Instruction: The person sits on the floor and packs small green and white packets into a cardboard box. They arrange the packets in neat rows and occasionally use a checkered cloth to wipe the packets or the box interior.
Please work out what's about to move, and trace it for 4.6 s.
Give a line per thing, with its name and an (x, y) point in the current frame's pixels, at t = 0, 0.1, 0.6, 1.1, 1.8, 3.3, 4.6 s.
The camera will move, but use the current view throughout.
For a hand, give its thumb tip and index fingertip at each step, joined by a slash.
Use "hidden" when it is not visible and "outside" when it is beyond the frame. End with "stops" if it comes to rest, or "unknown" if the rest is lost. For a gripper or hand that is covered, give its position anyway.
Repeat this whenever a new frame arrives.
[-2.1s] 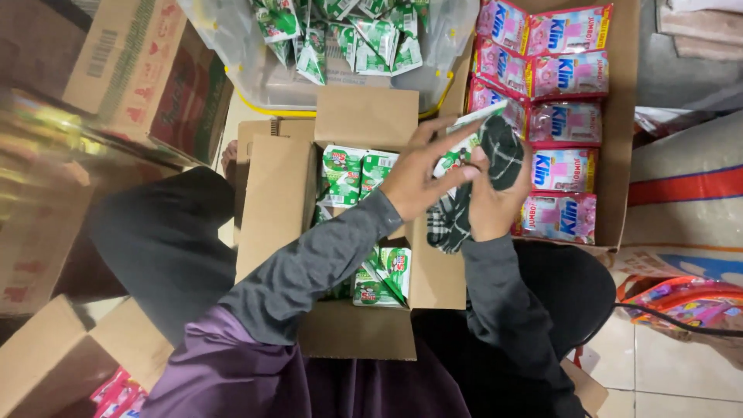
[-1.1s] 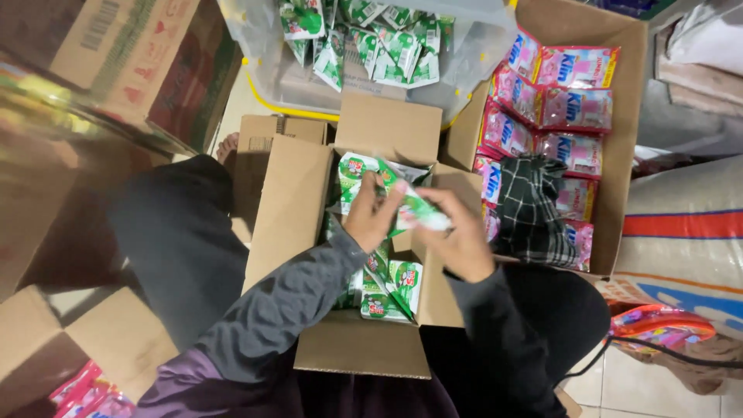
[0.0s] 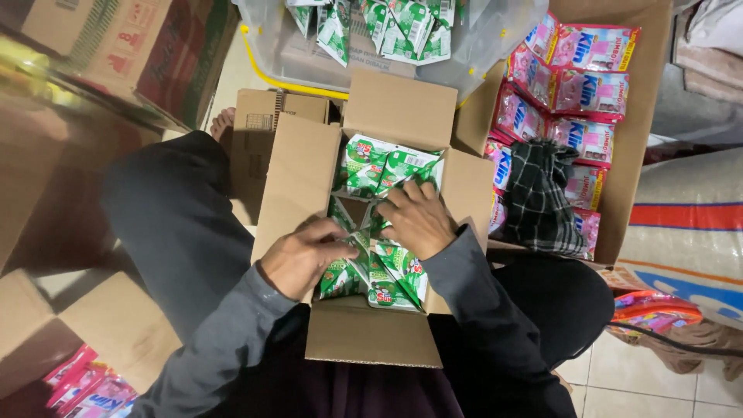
green and white triangular packet: (354, 242) (354, 240) (361, 231) (368, 225) (389, 205) (410, 174) (415, 172)
left hand: (337, 255)/(353, 260) (335, 249)/(352, 253) (337, 231)/(353, 238) (353, 220)/(364, 223) (376, 201)/(383, 209) (400, 196)/(388, 173) (411, 196)/(403, 175)
right hand: (383, 230)/(383, 209) (384, 227)/(385, 211) (421, 212)/(421, 194) (420, 217)/(427, 208) (401, 236)/(397, 194) (430, 164)/(432, 156) (441, 162)/(425, 142)

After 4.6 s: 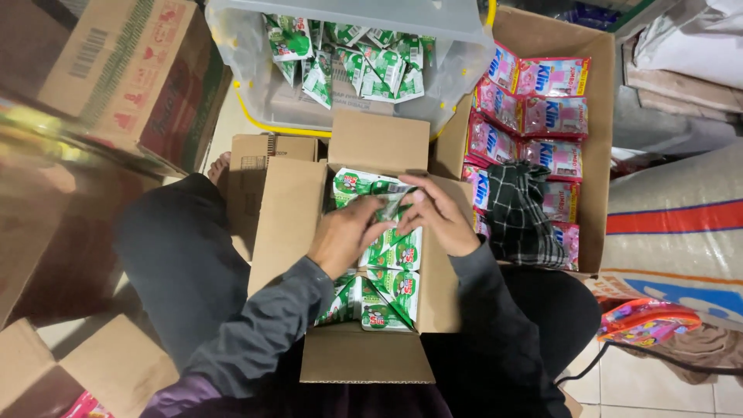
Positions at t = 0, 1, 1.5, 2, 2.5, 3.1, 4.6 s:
green and white triangular packet: (395, 204) (391, 205) (387, 209) (389, 206) (391, 206) (378, 218) (367, 255)
left hand: (393, 227)/(383, 208) (361, 219)/(369, 200) (368, 210)/(368, 212) (377, 221)/(382, 194) (382, 227)/(373, 204) (358, 233)/(363, 203) (346, 277)/(348, 260)
right hand: (417, 193)/(401, 176) (408, 207)/(410, 201) (395, 227)/(395, 195) (384, 228)/(396, 196) (403, 203)/(405, 184) (380, 221)/(372, 203) (395, 255)/(385, 252)

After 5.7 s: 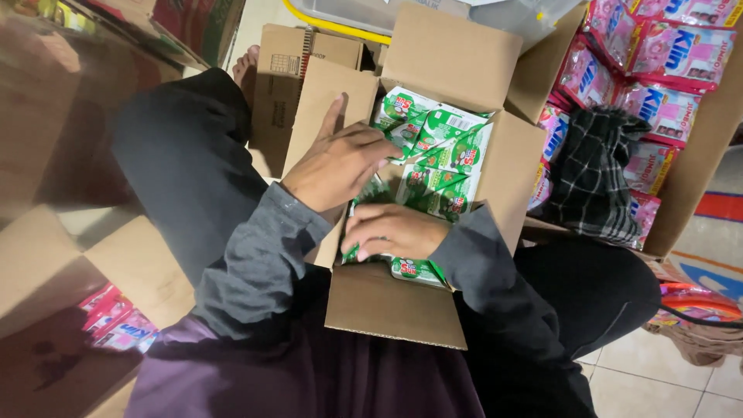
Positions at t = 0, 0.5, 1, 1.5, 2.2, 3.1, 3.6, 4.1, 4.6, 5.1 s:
green and white triangular packet: (367, 221) (375, 217) (380, 254) (377, 258) (386, 260) (459, 180) (458, 182) (454, 183) (450, 187) (443, 190)
green and white triangular packet: hidden hidden hidden hidden hidden (385, 248) (384, 261) (385, 264) (391, 264) (382, 258)
left hand: (383, 160)/(391, 156) (387, 170)/(394, 162) (386, 169)/(392, 159) (387, 169)/(394, 161) (374, 186)/(380, 178) (372, 260)/(384, 250) (366, 258)/(385, 263) (384, 283)/(393, 276) (392, 286)/(393, 284) (370, 258)/(402, 243)
right hand: (358, 260)/(345, 253) (385, 229)/(377, 196) (388, 245)/(389, 232) (387, 279)/(376, 251) (384, 287)/(395, 280) (500, 185)/(503, 188) (496, 188)/(499, 191) (487, 187)/(490, 190) (484, 189)/(487, 192) (478, 193)/(481, 194)

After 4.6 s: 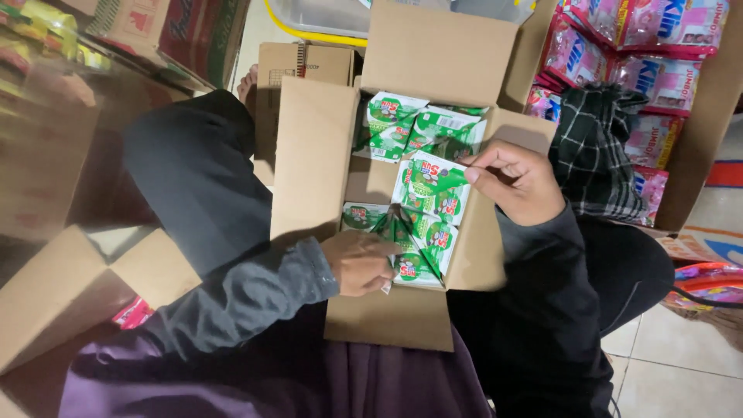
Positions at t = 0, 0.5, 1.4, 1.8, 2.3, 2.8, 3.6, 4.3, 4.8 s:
green and white triangular packet: (435, 176) (430, 181) (409, 187) (374, 180) stops
green and white triangular packet: (385, 258) (377, 253) (384, 260) (381, 259) (373, 242) (373, 244) (371, 263) (368, 254) (368, 251)
left hand: (387, 280)/(389, 278) (366, 253)/(396, 237) (374, 275)/(388, 254) (385, 278)/(395, 257) (377, 223)/(382, 224) (370, 249)/(371, 254) (367, 277)/(363, 283) (357, 276)/(370, 251) (347, 266)/(350, 270)
right hand: (469, 176)/(472, 179) (465, 181)/(468, 181) (434, 193)/(437, 189) (390, 210)/(386, 185) (411, 274)/(409, 247) (406, 251)/(397, 232) (393, 249)/(367, 232) (388, 246)/(363, 228) (398, 248)/(386, 249)

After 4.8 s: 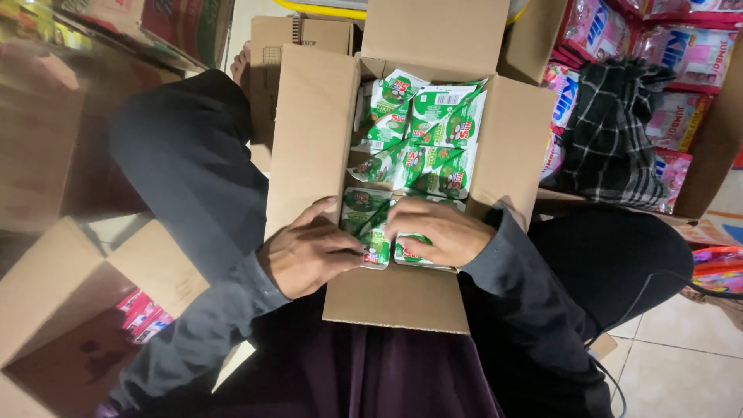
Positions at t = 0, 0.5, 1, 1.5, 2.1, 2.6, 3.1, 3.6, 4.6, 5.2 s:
green and white triangular packet: (371, 244) (378, 241) (382, 227) (374, 231) (384, 244) (380, 243) (375, 237) (379, 242) (393, 190) (377, 238)
left hand: (350, 259)/(353, 263) (359, 282)/(359, 262) (357, 255)/(378, 226) (348, 257)/(368, 235) (370, 277)/(372, 253) (347, 242)/(346, 237) (347, 242)/(341, 242) (350, 239)/(342, 239) (383, 225)/(375, 178) (369, 251)/(363, 225)
right hand: (403, 240)/(390, 241) (398, 219)/(374, 216) (390, 197)/(384, 177) (386, 223)/(392, 203) (383, 235)/(380, 218) (400, 259)/(386, 234) (386, 258)/(376, 247) (400, 265)/(389, 250) (428, 181)/(408, 158) (387, 207)/(389, 201)

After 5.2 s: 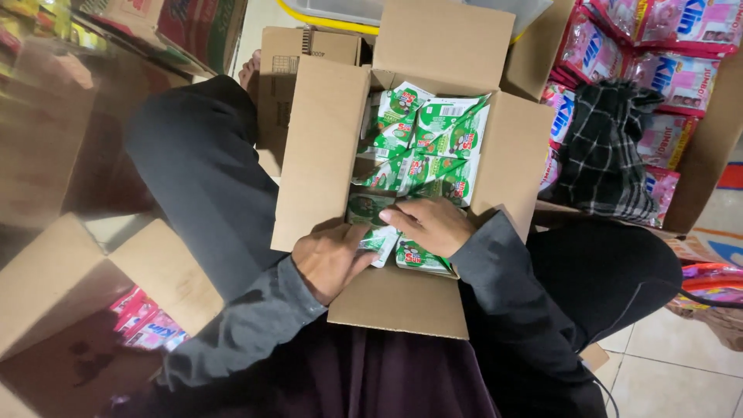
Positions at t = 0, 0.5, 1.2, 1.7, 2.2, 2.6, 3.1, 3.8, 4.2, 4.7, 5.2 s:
black checkered cloth: (606, 151) (606, 151) (606, 151) (606, 151) (606, 151) (606, 151) (606, 151) (600, 124) (661, 105) (582, 96) (561, 124)
green and white triangular packet: (381, 174) (381, 174) (381, 174) (381, 174) (396, 176) (401, 170) (397, 186) (397, 186) (397, 186) hidden hidden
green and white triangular packet: (378, 242) (377, 244) (380, 263) (390, 242) (379, 242) (379, 242) (379, 242) (379, 242) (379, 242) hidden hidden
green and white triangular packet: hidden hidden hidden hidden hidden hidden hidden outside outside (521, 119) hidden
left hand: (372, 253)/(367, 228) (361, 259)/(360, 240) (345, 221)/(353, 215) (376, 201)/(383, 171) (382, 195)/(383, 169) (395, 198)/(393, 180) (380, 41)/(386, 34) outside outside (527, 132)/(555, 88) (483, 100)/(491, 95)
right hand: (392, 210)/(393, 205) (391, 239)/(389, 222) (378, 239)/(344, 194) (395, 254)/(374, 242) (445, 184)/(432, 159) (413, 194)/(409, 176) (531, 95)/(540, 74) (596, 135)/(633, 106) (696, 116)/outside (551, 78)/(590, 46) (488, 113)/(555, 60)

